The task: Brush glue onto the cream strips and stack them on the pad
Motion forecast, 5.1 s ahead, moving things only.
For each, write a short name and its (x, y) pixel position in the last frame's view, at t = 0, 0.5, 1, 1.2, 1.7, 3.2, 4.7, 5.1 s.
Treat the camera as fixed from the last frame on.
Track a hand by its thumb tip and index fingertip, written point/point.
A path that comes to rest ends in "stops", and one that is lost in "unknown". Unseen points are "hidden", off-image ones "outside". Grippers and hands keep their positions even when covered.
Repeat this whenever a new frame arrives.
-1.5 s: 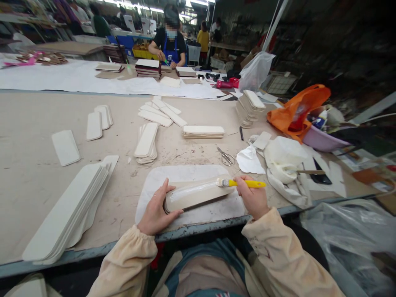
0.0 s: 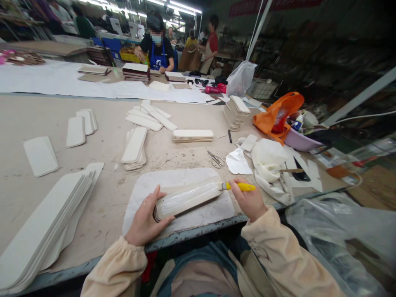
yellow-handled glue brush: (236, 186) (207, 212) (212, 217) (218, 205) (195, 217) (218, 195) (257, 200) (254, 201)
cream strip: (34, 227) (34, 227) (34, 227) (34, 227) (34, 227) (34, 227) (44, 215) (43, 217)
left hand: (171, 215)/(159, 186) (170, 215)/(159, 186) (171, 215)/(159, 186) (170, 214)/(160, 186) (170, 215)/(158, 186) (171, 217)/(157, 186) (46, 222)/(34, 218) (34, 228)/(17, 221)
right hand: (232, 182)/(232, 187) (202, 208)/(203, 211) (210, 213)/(209, 215) (212, 204)/(209, 204) (191, 217)/(187, 216) (214, 190)/(212, 196) (253, 194)/(249, 191) (251, 195)/(247, 192)

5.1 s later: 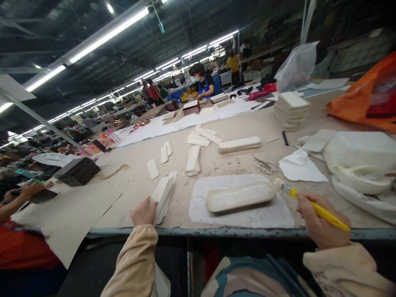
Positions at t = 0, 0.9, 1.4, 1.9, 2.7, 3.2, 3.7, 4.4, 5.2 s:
yellow-handled glue brush: (311, 205) (296, 198) (270, 180) (268, 181) (274, 188) (286, 181) (320, 160) (321, 164) (320, 166)
beige backing strip: (241, 196) (241, 196) (241, 196) (241, 196) (241, 196) (243, 194) (298, 215) (314, 218) (315, 215)
cream strip: (159, 195) (252, 213) (238, 190) (238, 192) (246, 191) (257, 184) (343, 210) (365, 212) (357, 209)
left hand: (155, 201)/(150, 197) (232, 224)/(232, 223) (215, 199)/(209, 194) (216, 199)/(210, 194) (217, 199)/(212, 195) (218, 198)/(211, 199) (273, 241)/(275, 235) (303, 238)/(302, 239) (312, 249)/(309, 245)
right hand: (302, 197)/(301, 197) (277, 199)/(290, 198) (260, 182)/(267, 181) (261, 185)/(263, 182) (262, 193)/(266, 188) (272, 185)/(281, 182) (305, 168)/(313, 163) (307, 169)/(313, 164) (305, 172)/(311, 167)

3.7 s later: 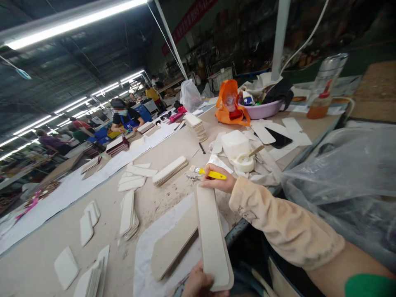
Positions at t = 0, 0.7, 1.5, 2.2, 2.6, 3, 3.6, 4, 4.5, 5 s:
beige backing strip: (214, 236) (225, 228) (225, 224) (223, 223) (224, 226) (224, 227) (225, 227) (223, 222) (223, 225) (205, 229)
cream strip: (213, 236) (223, 229) (223, 225) (222, 223) (223, 227) (223, 227) (223, 227) (221, 222) (222, 226) (204, 229)
left hand: (213, 276)/(217, 261) (230, 251)/(234, 246) (237, 258)/(239, 249) (236, 261)/(237, 250) (234, 258)/(237, 250) (223, 237)/(230, 235) (222, 235)/(230, 235) (221, 237)/(228, 234) (232, 249)/(232, 239) (201, 241)/(203, 240)

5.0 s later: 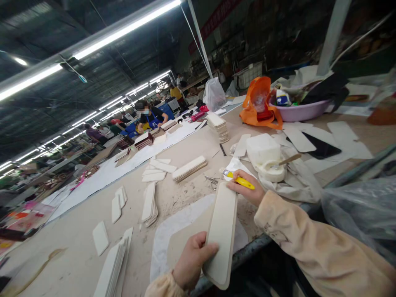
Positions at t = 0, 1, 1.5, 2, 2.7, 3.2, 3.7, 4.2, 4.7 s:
yellow-handled glue brush: (239, 180) (206, 151) (208, 152) (216, 205) (209, 212) (181, 237) (185, 231) (219, 206) (176, 241)
beige backing strip: (223, 233) (188, 167) stops
cream strip: (222, 233) (188, 165) stops
beige backing strip: (189, 239) (189, 239) (189, 239) (190, 234) (185, 236) (162, 246) stops
left hand: (219, 246)/(220, 244) (170, 169)/(170, 170) (168, 175)/(166, 176) (185, 281)/(169, 236) (186, 265)/(173, 226) (179, 259)/(164, 229) stops
right hand: (228, 185)/(235, 181) (201, 155)/(203, 151) (202, 156)/(205, 153) (216, 224)/(214, 212) (215, 236)/(209, 221) (176, 235)/(180, 238) (181, 227)/(184, 234) (214, 204)/(219, 210) (171, 236)/(176, 243)

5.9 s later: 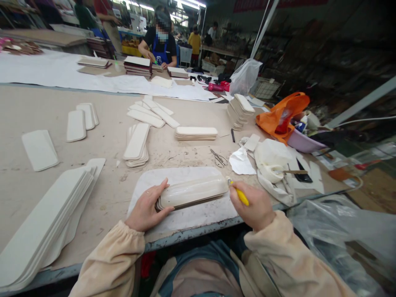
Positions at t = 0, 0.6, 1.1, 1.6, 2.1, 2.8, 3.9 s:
yellow-handled glue brush: (238, 191) (197, 196) (204, 191) (198, 188) (194, 194) (247, 193) (207, 213)
right hand: (231, 190)/(230, 191) (194, 194)/(190, 198) (197, 187)/(197, 195) (193, 183)/(193, 190) (193, 190)/(191, 196) (241, 190)/(237, 190) (206, 212)/(203, 212)

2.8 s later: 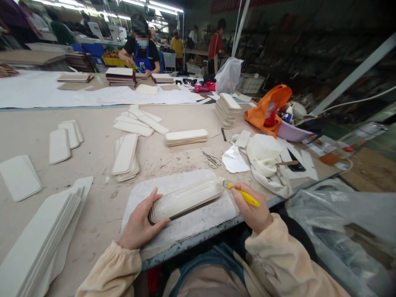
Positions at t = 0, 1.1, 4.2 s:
yellow-handled glue brush: (240, 193) (202, 219) (251, 212)
cream strip: (28, 243) (28, 243) outside
left hand: (165, 218)/(155, 189) (164, 217)/(155, 189) (200, 273)/(194, 265)
right hand: (234, 190)/(230, 191) (201, 218)/(198, 219) (242, 218)/(247, 217)

